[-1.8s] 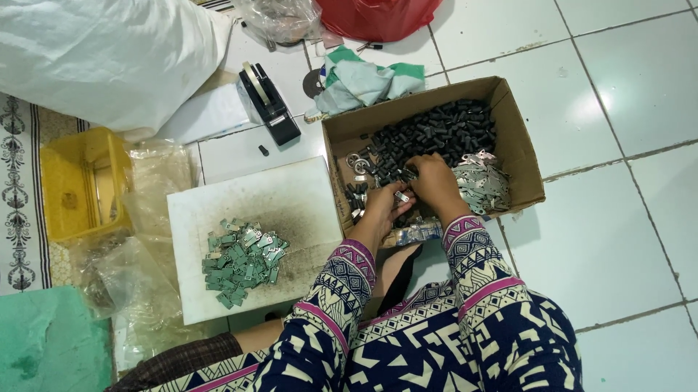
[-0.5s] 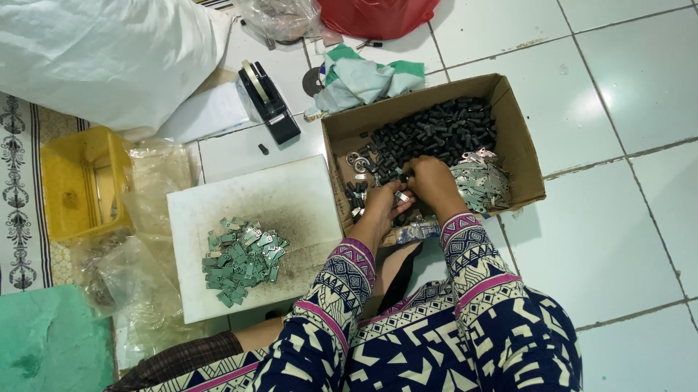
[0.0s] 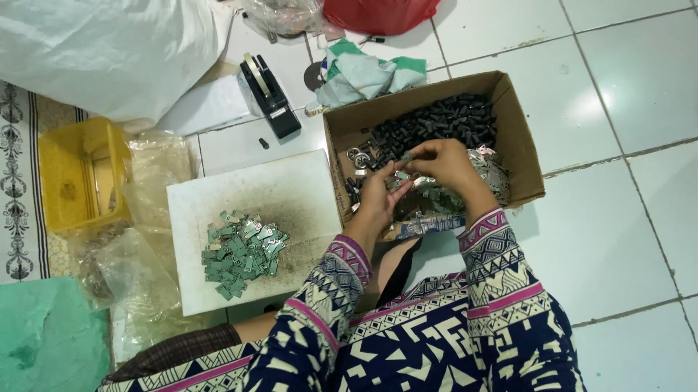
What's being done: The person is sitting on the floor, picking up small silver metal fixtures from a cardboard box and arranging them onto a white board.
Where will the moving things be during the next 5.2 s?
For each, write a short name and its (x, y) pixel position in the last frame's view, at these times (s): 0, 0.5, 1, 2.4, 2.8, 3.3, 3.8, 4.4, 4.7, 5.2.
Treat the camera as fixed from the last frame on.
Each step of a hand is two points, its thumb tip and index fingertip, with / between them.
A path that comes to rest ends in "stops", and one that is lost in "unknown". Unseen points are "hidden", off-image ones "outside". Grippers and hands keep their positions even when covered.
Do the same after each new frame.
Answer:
handful of small silver metal plates: (399, 180) (367, 210) (271, 254) hidden hidden hidden hidden hidden hidden hidden
handful of small silver metal plates: hidden hidden hidden hidden hidden hidden hidden (405, 162) (397, 169) (387, 177)
left hand: (390, 160)/(400, 162) (358, 197)/(369, 193) (261, 238)/(274, 229) (405, 200)/(409, 192) (403, 191)/(407, 185) (400, 186)/(400, 170) (397, 183)/(397, 182) (400, 169)/(394, 168) (394, 157)/(396, 157) (381, 156)/(392, 161)
right hand: (411, 168)/(410, 158) (380, 213)/(368, 198) (279, 263)/(270, 238) (438, 172)/(441, 171) (432, 173)/(428, 167) (420, 176)/(418, 159) (415, 174)/(420, 169) (418, 162)/(424, 157) (405, 164)/(406, 158) (426, 175)/(427, 170)

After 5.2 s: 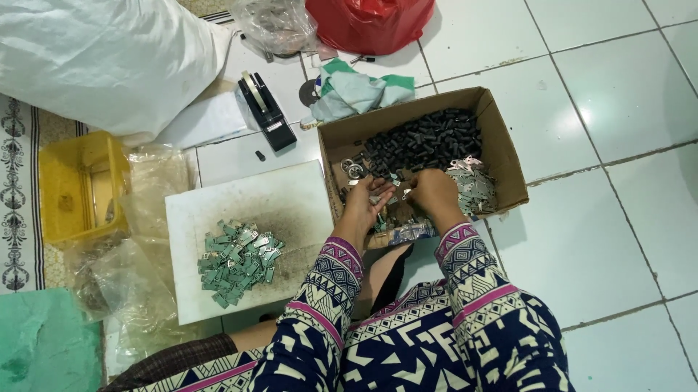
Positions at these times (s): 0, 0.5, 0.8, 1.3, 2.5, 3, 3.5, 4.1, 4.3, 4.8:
right hand: (413, 194)/(414, 190) (417, 200)/(418, 195) (417, 195)/(417, 194) (395, 184)/(397, 178) (400, 190)/(402, 189) (403, 185)/(406, 182) (406, 185)/(406, 182) (399, 194)/(398, 185) (404, 191)/(404, 187) (404, 199)/(411, 197)

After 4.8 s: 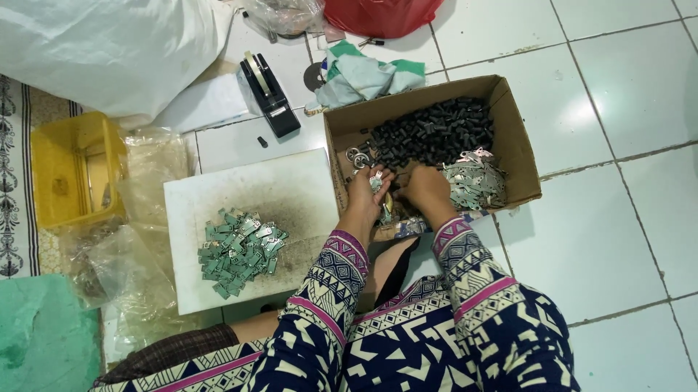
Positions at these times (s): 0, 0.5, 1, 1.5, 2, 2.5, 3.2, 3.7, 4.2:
handful of small silver metal plates: (376, 181) (380, 177) (321, 218) (256, 236) hidden hidden hidden hidden hidden
left hand: (364, 167)/(380, 165) (371, 160)/(384, 159) (314, 216)/(318, 196) (218, 222)/(231, 202) (248, 218)/(259, 207) (408, 198)/(413, 192) (425, 217)/(421, 214) (424, 213)/(420, 215) (426, 180)/(422, 182)
right hand: (407, 188)/(414, 186) (411, 176)/(412, 176) (328, 217)/(338, 198) (268, 231)/(271, 210) (388, 195)/(385, 179) (446, 213)/(444, 212) (456, 207)/(454, 200) (449, 209)/(448, 196) (429, 194)/(429, 190)

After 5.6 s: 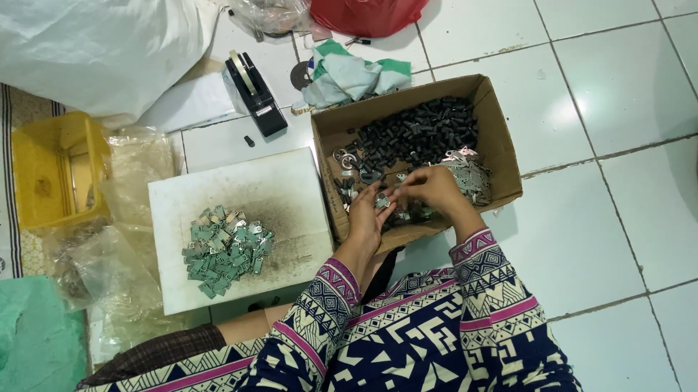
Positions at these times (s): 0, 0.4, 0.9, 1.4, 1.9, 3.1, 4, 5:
right hand: (401, 194)/(402, 187) (391, 202)/(388, 195) (411, 207)/(406, 200) (405, 219)/(406, 211) (399, 211)/(401, 205) (406, 212)/(408, 209) (405, 195)/(410, 191) (420, 197)/(422, 196)

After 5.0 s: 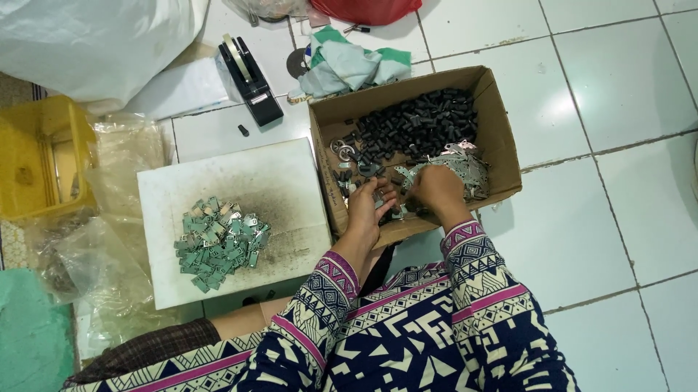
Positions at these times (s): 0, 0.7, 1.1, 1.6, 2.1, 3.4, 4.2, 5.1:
handful of small silver metal plates: (378, 198) (381, 200) (382, 202) (382, 200) (381, 198) (382, 200) (385, 199) (260, 249)
left hand: (372, 180)/(384, 180) (378, 181)/(388, 182) (382, 182)/(390, 184) (381, 181)/(390, 183) (375, 181)/(386, 178) (379, 181)/(388, 181) (380, 185)/(390, 177) (280, 251)/(317, 238)
right hand: (417, 191)/(419, 190) (416, 208)/(422, 199) (415, 193)/(422, 185) (414, 194)/(419, 188) (416, 198)/(422, 193) (407, 207)/(409, 200) (400, 188)/(401, 181) (316, 279)/(307, 268)

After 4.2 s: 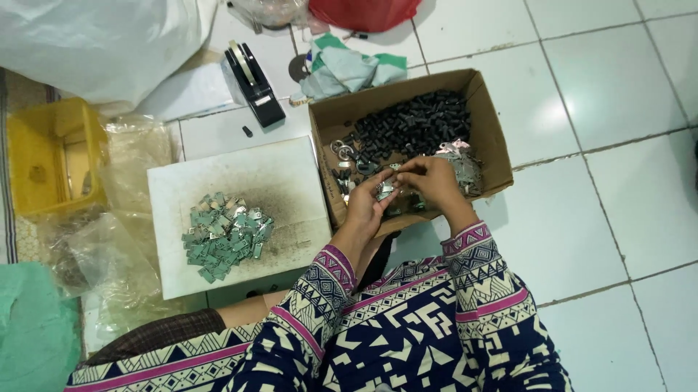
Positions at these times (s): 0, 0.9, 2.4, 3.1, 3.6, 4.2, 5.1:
handful of small silver metal plates: (384, 189) (264, 231) hidden hidden hidden hidden hidden
left hand: (379, 175)/(389, 169) (283, 231)/(318, 222) (210, 232)/(211, 206) (190, 236)/(192, 212) (209, 239)/(206, 220) (204, 241)/(206, 221) (100, 261)/(82, 249)
right hand: (398, 179)/(399, 172) (317, 258)/(309, 248) (237, 230)/(241, 221) (251, 227)/(251, 214) (268, 216)/(260, 204) (271, 228)/(254, 221) (82, 271)/(55, 264)

